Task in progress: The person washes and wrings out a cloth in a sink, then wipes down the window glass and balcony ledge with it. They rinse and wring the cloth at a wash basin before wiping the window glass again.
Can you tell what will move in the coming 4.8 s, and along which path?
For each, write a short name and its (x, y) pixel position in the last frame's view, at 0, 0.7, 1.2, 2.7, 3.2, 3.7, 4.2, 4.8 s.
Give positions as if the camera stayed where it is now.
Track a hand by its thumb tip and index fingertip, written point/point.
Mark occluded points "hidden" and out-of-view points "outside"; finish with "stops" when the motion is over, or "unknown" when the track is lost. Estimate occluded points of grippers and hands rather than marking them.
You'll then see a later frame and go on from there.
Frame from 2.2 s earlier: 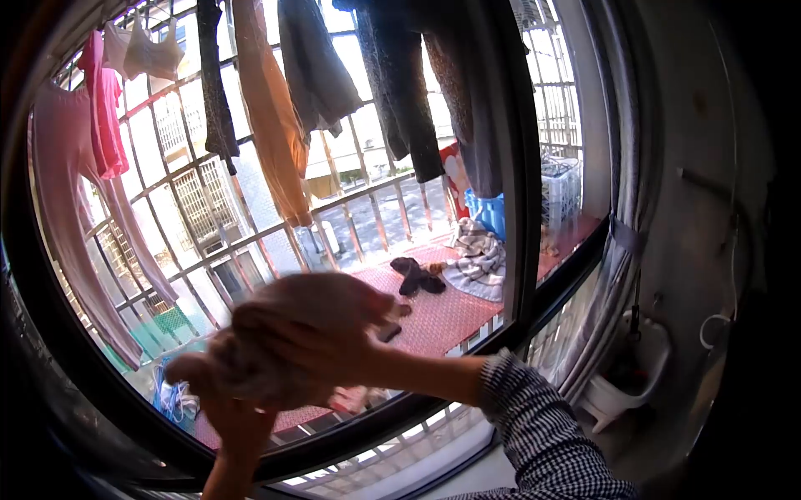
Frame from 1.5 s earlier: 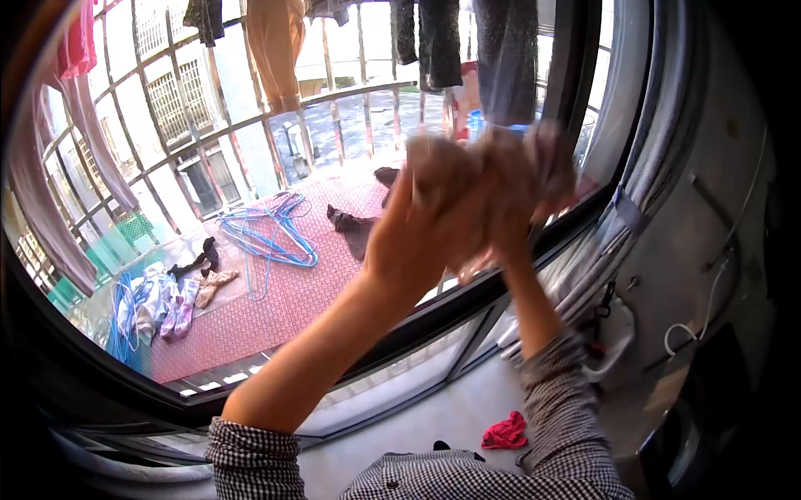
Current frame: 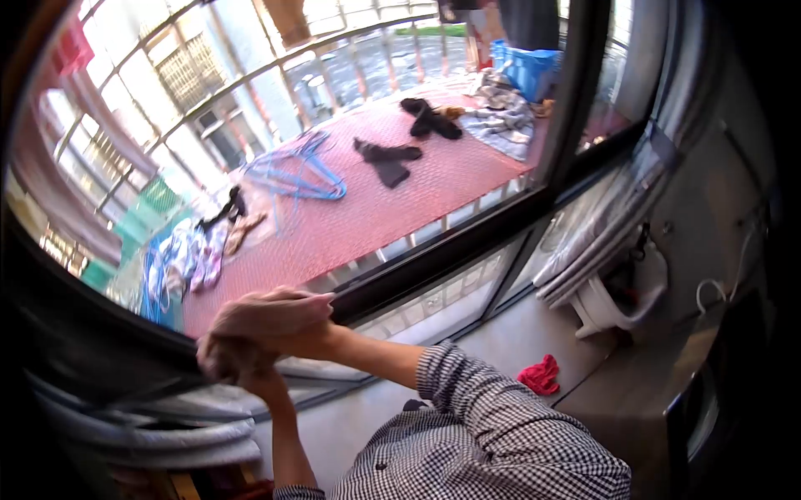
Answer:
pinkish-beige cleaning cloth: (257, 327) outside (554, 178) outside (644, 86) outside (645, 46) (611, 159)

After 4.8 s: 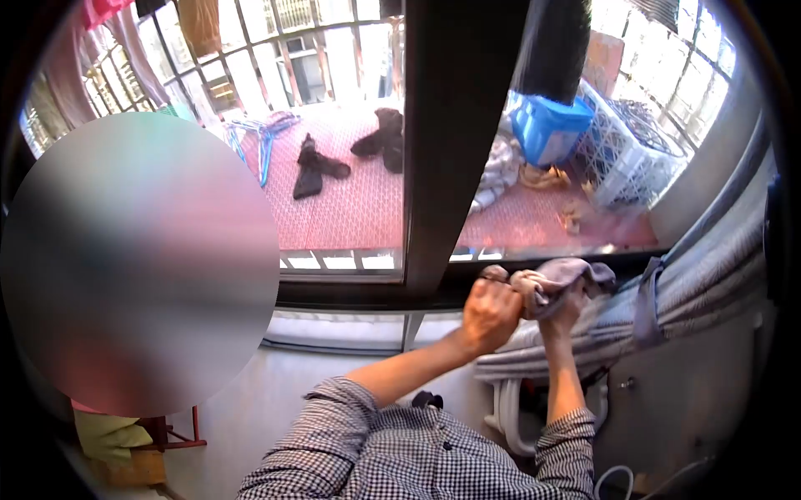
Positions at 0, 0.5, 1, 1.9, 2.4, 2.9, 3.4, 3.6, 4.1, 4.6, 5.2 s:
pinkish-beige cleaning cloth: (551, 285) (471, 290) (617, 267) (368, 306) (214, 290) (266, 133) (223, 286) (203, 277) (53, 204) (121, 285) (23, 203)
left hand: (530, 308)/(522, 304) (450, 326)/(453, 312) (594, 279)/(587, 272) (333, 325)/(327, 305) (201, 293)/(190, 284) (229, 204)/(193, 175) (207, 286)/(200, 279) (185, 289)/(178, 273) (65, 225)/(55, 218) (122, 291)/(119, 280) (35, 209)/(23, 205)
right hand: (543, 285)/(567, 269) (465, 292)/(479, 277) (601, 266)/(619, 252) (355, 305)/(373, 288) (224, 302)/(220, 289) (294, 151)/(299, 121) (227, 295)/(225, 272) (212, 281)/(212, 259) (55, 216)/(42, 198) (121, 283)/(116, 272) (27, 217)/(18, 202)

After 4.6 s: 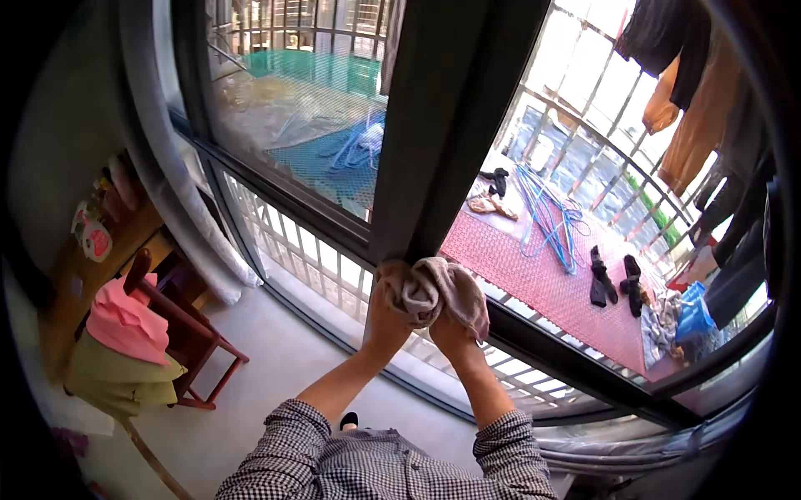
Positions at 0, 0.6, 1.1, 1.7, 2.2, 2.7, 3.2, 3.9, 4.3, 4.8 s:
pinkish-beige cleaning cloth: (432, 294) outside outside (239, 141) outside (196, 16) (212, 142) (269, 196) (219, 169) (248, 210)
left hand: (433, 305)/(421, 281) (478, 41)/outside outside (241, 155)/(223, 148) (331, 31)/(345, 4) (191, 23)/(181, 14) (210, 152)/(209, 146) (265, 201)/(263, 192) (217, 165)/(216, 162) (260, 215)/(253, 211)
right hand: (435, 292)/(437, 272) (496, 30)/outside outside (227, 155)/(231, 134) outside (186, 17)/outside (202, 154)/(212, 135) (275, 210)/(284, 194) (208, 176)/(201, 170) (239, 204)/(238, 199)

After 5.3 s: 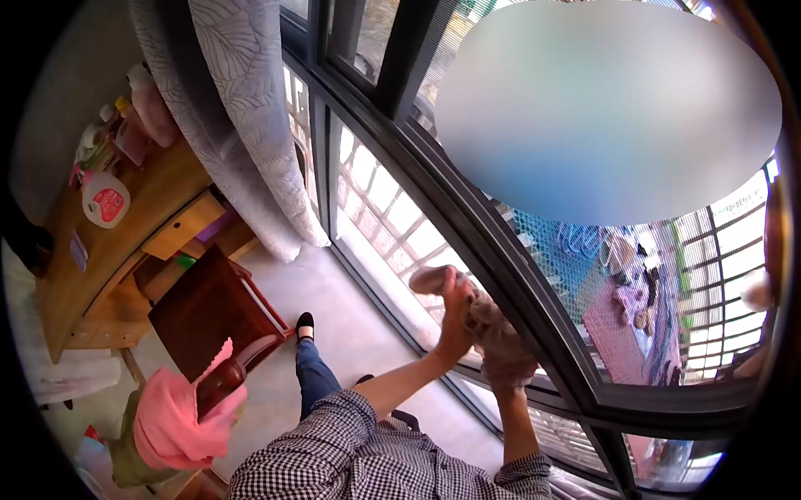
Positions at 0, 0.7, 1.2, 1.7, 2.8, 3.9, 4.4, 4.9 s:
pinkish-beige cleaning cloth: (486, 322) (372, 232) (472, 325) (374, 200) (458, 295) (423, 304) (378, 237) (387, 308)
left hand: (488, 313)/(461, 279) (363, 205)/(345, 196) (450, 296)/(435, 284) (377, 184)/(362, 172) (459, 272)/(446, 256) (425, 307)/(419, 293) (369, 217)/(362, 206) (394, 291)/(392, 282)
right hand: (494, 317)/(495, 303) (369, 248)/(366, 234) (466, 309)/(470, 291) (379, 251)/(379, 235) (462, 305)/(475, 286) (427, 317)/(446, 313) (372, 250)/(375, 238) (386, 312)/(389, 304)

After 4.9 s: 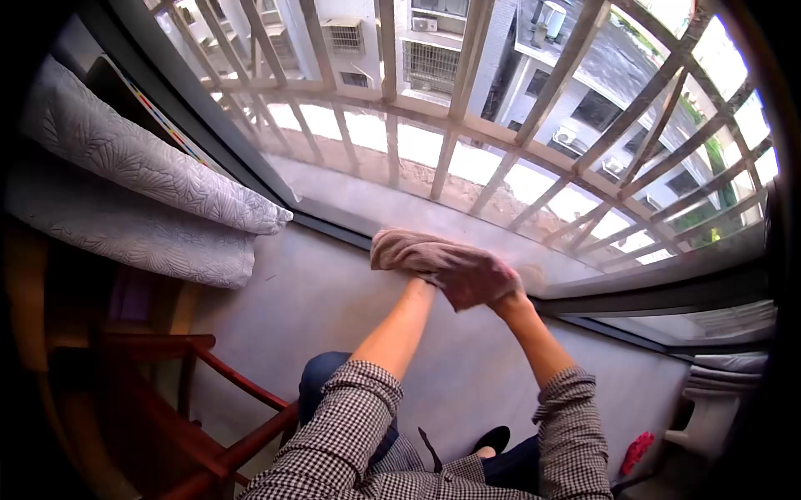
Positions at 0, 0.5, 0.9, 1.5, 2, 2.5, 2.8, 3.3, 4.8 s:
pinkish-beige cleaning cloth: (448, 266) (301, 142) (370, 245) (514, 308) (435, 293) (434, 289) (418, 346) (550, 376) (452, 333)
left hand: (441, 215)/(426, 201) (296, 140)/(289, 132) (351, 227)/(352, 223) (497, 306)/(502, 299) (366, 280)/(367, 272) (273, 275)/(271, 276) (302, 286)/(295, 287) (400, 273)/(402, 272) (33, 217)/(28, 224)
right hand: (451, 275)/(446, 258) (294, 132)/(289, 122) (378, 259)/(379, 253) (523, 317)/(525, 309) (456, 310)/(454, 310) (406, 312)/(420, 279) (406, 373)/(403, 344) (538, 369)/(560, 367) (451, 340)/(463, 324)

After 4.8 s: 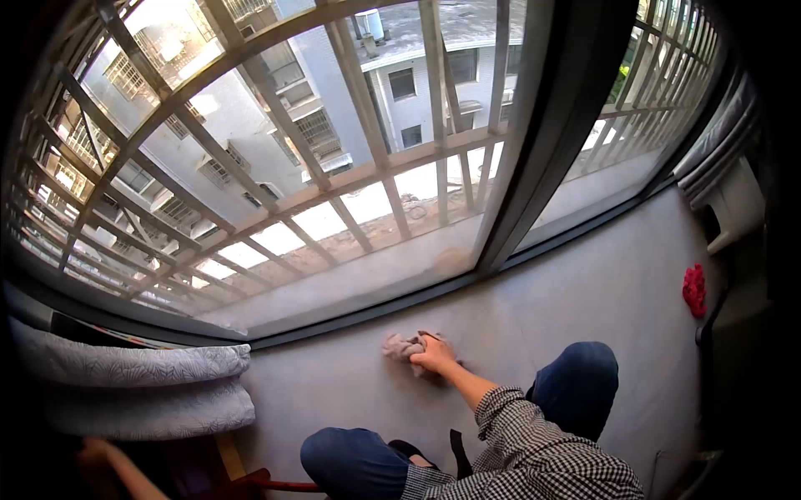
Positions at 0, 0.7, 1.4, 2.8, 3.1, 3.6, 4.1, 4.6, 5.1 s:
pinkish-beige cleaning cloth: (413, 351) (513, 25) (382, 207) (476, 63) (475, 210) hidden hidden hidden (652, 64)
left hand: (79, 434)/(78, 441) (418, 69)/outside (312, 220)/(288, 171) (450, 125)/(379, 41) (430, 238)/(416, 210) unknown
right hand: (414, 358)/(419, 338) (507, 138)/(568, 49) (381, 243)/(379, 214) (434, 82)/(455, 35) (483, 228)/(507, 194) unknown

